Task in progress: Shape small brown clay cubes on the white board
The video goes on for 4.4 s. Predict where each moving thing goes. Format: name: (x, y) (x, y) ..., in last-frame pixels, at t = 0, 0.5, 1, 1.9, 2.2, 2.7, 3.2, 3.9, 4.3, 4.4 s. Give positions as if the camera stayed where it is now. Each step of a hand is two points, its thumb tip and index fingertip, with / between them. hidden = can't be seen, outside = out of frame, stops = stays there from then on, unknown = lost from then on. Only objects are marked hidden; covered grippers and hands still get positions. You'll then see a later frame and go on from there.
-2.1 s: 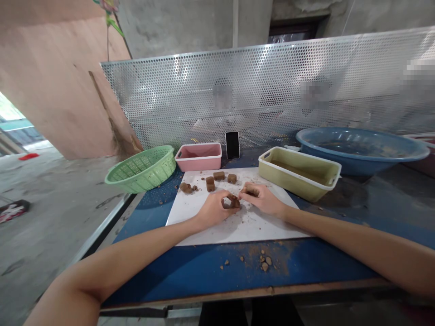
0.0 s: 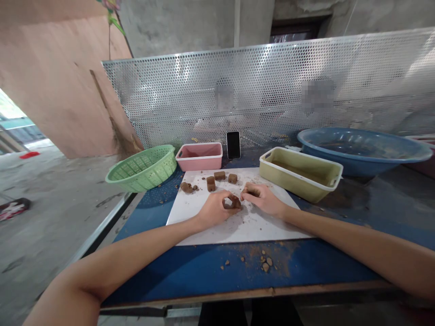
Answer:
right hand: (242, 194)/(244, 201) (240, 197)/(245, 205) (239, 196)/(242, 203) (236, 201)/(242, 209) (237, 202)/(242, 209) (236, 202)/(243, 210) (242, 192)/(246, 199) (239, 195)/(242, 202) stops

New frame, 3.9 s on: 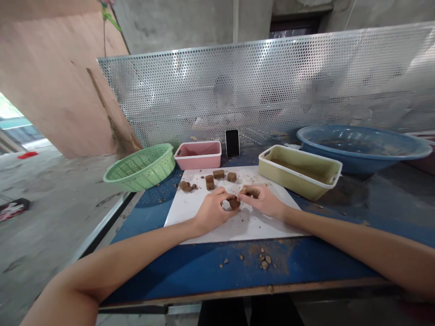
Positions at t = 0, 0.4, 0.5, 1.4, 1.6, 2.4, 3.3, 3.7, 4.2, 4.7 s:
left hand: (236, 209)/(237, 205) (237, 208)/(236, 204) (237, 208)/(236, 205) (236, 207)/(234, 205) (236, 207)/(235, 205) (235, 200)/(237, 190) (244, 214)/(230, 207) stops
right hand: (238, 194)/(241, 200) (238, 193)/(241, 199) (238, 194)/(242, 200) (238, 199)/(244, 206) (238, 199)/(244, 206) (242, 189)/(240, 193) (237, 203)/(240, 208) (237, 201)/(240, 205) (238, 205)/(241, 208) (237, 200)/(240, 204)

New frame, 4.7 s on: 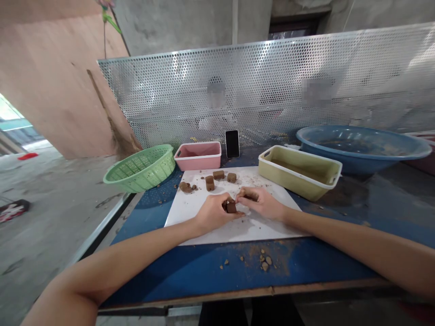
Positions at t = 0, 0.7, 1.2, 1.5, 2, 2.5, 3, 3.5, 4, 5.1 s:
small brown clay cube: (231, 206) (231, 207) (232, 204) (232, 203) (234, 204) (235, 203) (236, 206) (237, 208) (236, 206) (234, 191)
left hand: (245, 216)/(231, 209) (245, 216)/(230, 210) (245, 211)/(234, 203) (243, 210)/(235, 196) (245, 215)/(237, 197) (243, 210)/(238, 199) (243, 213)/(239, 201) (244, 214)/(240, 204) (243, 210)/(237, 202) (243, 196)/(235, 188)
right hand: (237, 201)/(240, 205) (238, 199)/(239, 203) (238, 193)/(239, 199) (236, 199)/(239, 204) (236, 201)/(239, 204) (237, 200)/(238, 201) (235, 204)/(240, 206) (233, 207)/(238, 210) (233, 207)/(238, 209) (234, 191)/(235, 195)

